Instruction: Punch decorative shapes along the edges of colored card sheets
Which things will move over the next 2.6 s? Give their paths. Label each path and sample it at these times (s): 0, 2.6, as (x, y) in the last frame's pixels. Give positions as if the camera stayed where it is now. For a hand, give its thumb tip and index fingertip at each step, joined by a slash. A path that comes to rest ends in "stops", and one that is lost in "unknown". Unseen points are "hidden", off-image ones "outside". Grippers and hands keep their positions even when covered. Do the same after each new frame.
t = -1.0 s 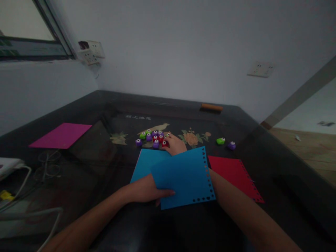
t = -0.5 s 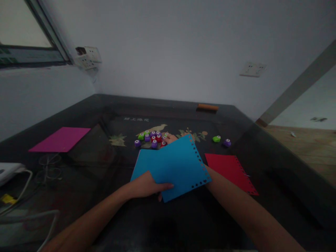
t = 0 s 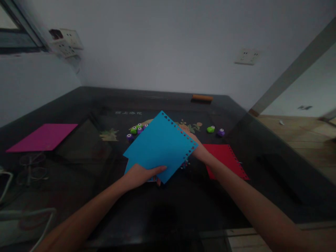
left hand: (167, 167)/(159, 180) (166, 177)/(165, 176)
right hand: (176, 138)/(172, 133) (187, 163)/(185, 157)

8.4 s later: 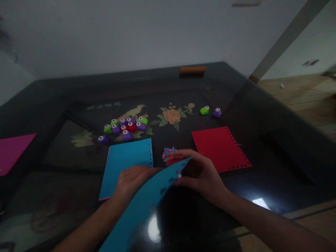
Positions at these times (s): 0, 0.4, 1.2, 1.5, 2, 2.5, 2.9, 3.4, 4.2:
blue card sheet with punched edges: (143, 209) (160, 227) (152, 235) (152, 236) (154, 234) (154, 233) (154, 234) (152, 235) (150, 234)
red craft punch: (174, 163) (178, 198) (179, 214) (181, 214) (180, 213) (180, 214) (180, 216) (179, 218) (181, 220)
left hand: (151, 179)/(162, 168) (147, 190)/(162, 182) (148, 198)/(164, 190) (150, 197)/(163, 191) (148, 198)/(162, 190) (147, 201)/(161, 192) (148, 200)/(161, 194) (147, 199)/(160, 195) (146, 201)/(160, 194)
right hand: (173, 186)/(172, 157) (185, 209)/(178, 197) (187, 230)/(178, 219) (187, 225)/(178, 215) (190, 223)/(180, 214) (190, 223)/(179, 218) (188, 225)/(181, 221) (189, 231)/(181, 222) (191, 230)/(182, 223)

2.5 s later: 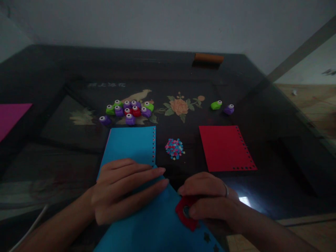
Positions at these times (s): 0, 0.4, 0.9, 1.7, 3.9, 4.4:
red craft punch: (187, 212) (188, 215) (187, 217) (189, 219) (198, 225) (198, 227)
right hand: (199, 224)/(188, 218) (196, 226)/(189, 220) (198, 233)/(188, 221) (200, 232)/(190, 223) (208, 225)/(197, 228) (210, 229)/(201, 232)

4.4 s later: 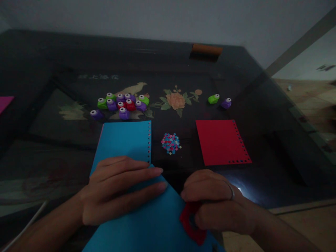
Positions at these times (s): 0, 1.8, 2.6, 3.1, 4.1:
blue card sheet with punched edges: (150, 225) (167, 163) (149, 122) (147, 121) (159, 171)
red craft punch: (193, 222) (220, 115) (216, 106) (215, 105) (211, 103)
left hand: (143, 188)/(162, 185) (164, 182)/(151, 179) (160, 155)/(153, 163) (157, 152)/(152, 162) (152, 161)/(157, 152)
right hand: (205, 223)/(196, 227) (214, 116)/(216, 106) (212, 108)/(217, 100) (206, 104)/(207, 93) (194, 142)/(189, 144)

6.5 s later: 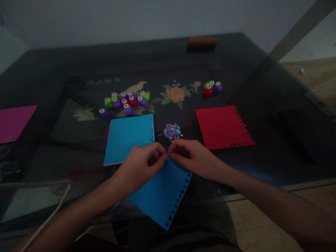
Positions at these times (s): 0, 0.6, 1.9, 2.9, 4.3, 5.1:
blue card sheet with punched edges: (160, 189) (158, 188) (163, 183) (151, 177) (159, 180) (172, 166)
left hand: (165, 157)/(165, 160) (165, 158)/(165, 160) (164, 158)/(166, 162) (155, 134)/(156, 133) (163, 127)/(164, 127) (144, 142)/(158, 139)
right hand: (170, 155)/(168, 157) (171, 158)/(170, 160) (172, 156)/(174, 159) (174, 156)/(173, 159) (177, 156)/(176, 159) (185, 131)/(186, 133)

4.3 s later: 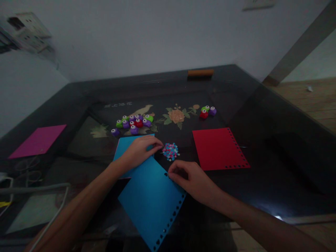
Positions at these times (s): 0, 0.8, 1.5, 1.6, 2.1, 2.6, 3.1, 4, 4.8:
blue card sheet with punched edges: (152, 197) (164, 185) (155, 137) (155, 137) (158, 140) (159, 140) (157, 141) (173, 150) (225, 143)
left hand: (160, 148)/(162, 147) (143, 161)/(154, 159) (143, 147)/(139, 157) (143, 147)/(138, 157) (145, 151)/(136, 163) (147, 152)/(138, 164) (147, 151)/(140, 162) (155, 150)/(154, 152) (196, 161)/(207, 155)
right hand: (170, 175)/(169, 178) (176, 153)/(179, 154) (186, 142)/(173, 155) (173, 157)/(173, 159) (169, 162)/(172, 166) (169, 164)/(174, 165) (184, 145)/(183, 144) (191, 143)/(192, 140) (238, 137)/(239, 131)

